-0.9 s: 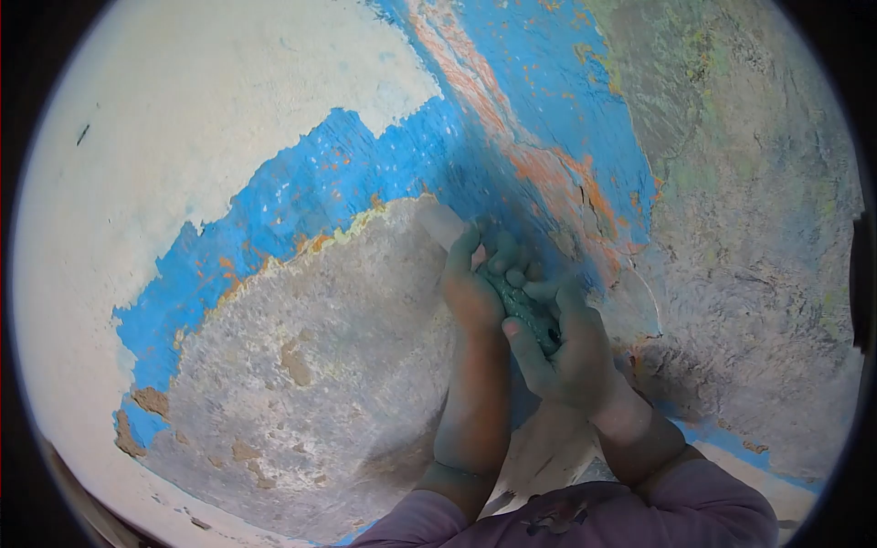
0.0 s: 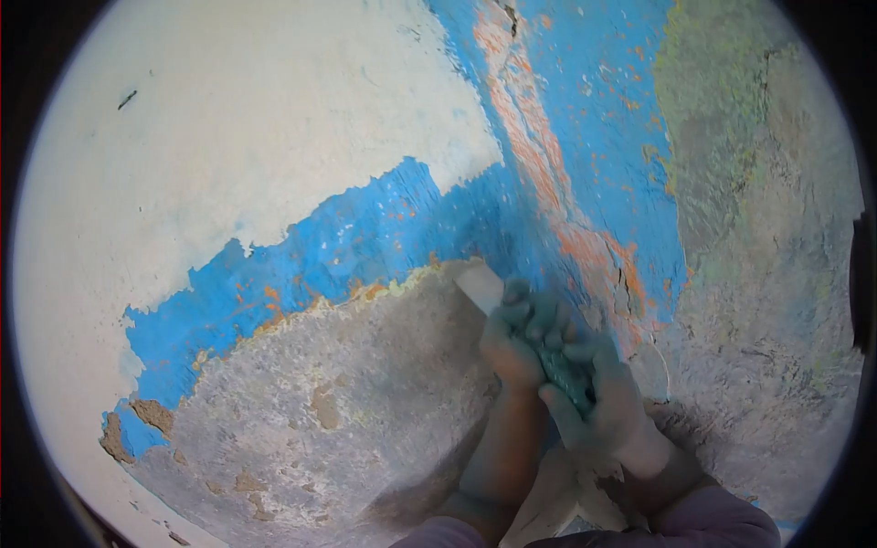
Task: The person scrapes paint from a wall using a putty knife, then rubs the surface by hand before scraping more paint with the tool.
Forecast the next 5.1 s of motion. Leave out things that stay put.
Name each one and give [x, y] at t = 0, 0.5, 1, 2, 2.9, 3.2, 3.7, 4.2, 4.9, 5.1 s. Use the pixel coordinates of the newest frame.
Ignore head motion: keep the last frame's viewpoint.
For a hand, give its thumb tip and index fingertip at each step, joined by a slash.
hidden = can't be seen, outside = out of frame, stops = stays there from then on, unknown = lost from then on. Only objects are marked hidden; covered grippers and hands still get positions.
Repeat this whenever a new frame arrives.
putty knife with teal handle: [523, 336] [522, 330] [521, 326] [542, 349] [512, 366] [520, 330] [519, 335] [522, 330] [523, 333] [531, 314]
left hand: [522, 303]/[518, 297] [521, 309]/[514, 295] [522, 304]/[516, 289] [536, 320]/[567, 329] [512, 383]/[544, 387] [525, 348]/[560, 355] [523, 355]/[555, 358] [528, 345]/[562, 353] [523, 344]/[554, 362] [538, 333]/[567, 350]
right hand: [549, 389]/[571, 352] [544, 385]/[565, 352] [542, 385]/[564, 354] [584, 377]/[554, 400] [537, 356]/[530, 356] [499, 291]/[484, 303] [487, 286]/[468, 299] [485, 278]/[476, 295] [499, 266]/[486, 290] [500, 255]/[507, 268]

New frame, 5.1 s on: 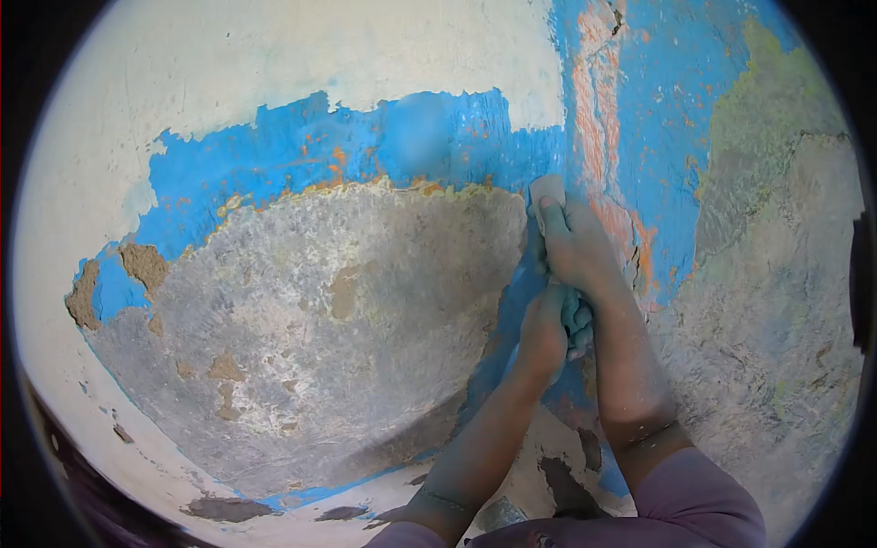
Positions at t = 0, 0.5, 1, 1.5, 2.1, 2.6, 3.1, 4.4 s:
putty knife with teal handle: [556, 260] [553, 295] [526, 360] [501, 363] [542, 355] [535, 357] [533, 298] [553, 275]
left hand: [558, 279]/[579, 301] [555, 322]/[568, 338] [517, 389]/[525, 378] [509, 376]/[513, 372] [540, 356]/[549, 348] [544, 360]/[543, 343] [524, 295]/[542, 290] [555, 278]/[560, 274]
right hand: [545, 200]/[543, 216] [543, 245]/[546, 252] [525, 393]/[526, 368] [520, 417]/[540, 369] [557, 408]/[563, 363] [540, 413]/[555, 364] [533, 348]/[549, 298] [566, 330]/[569, 274]

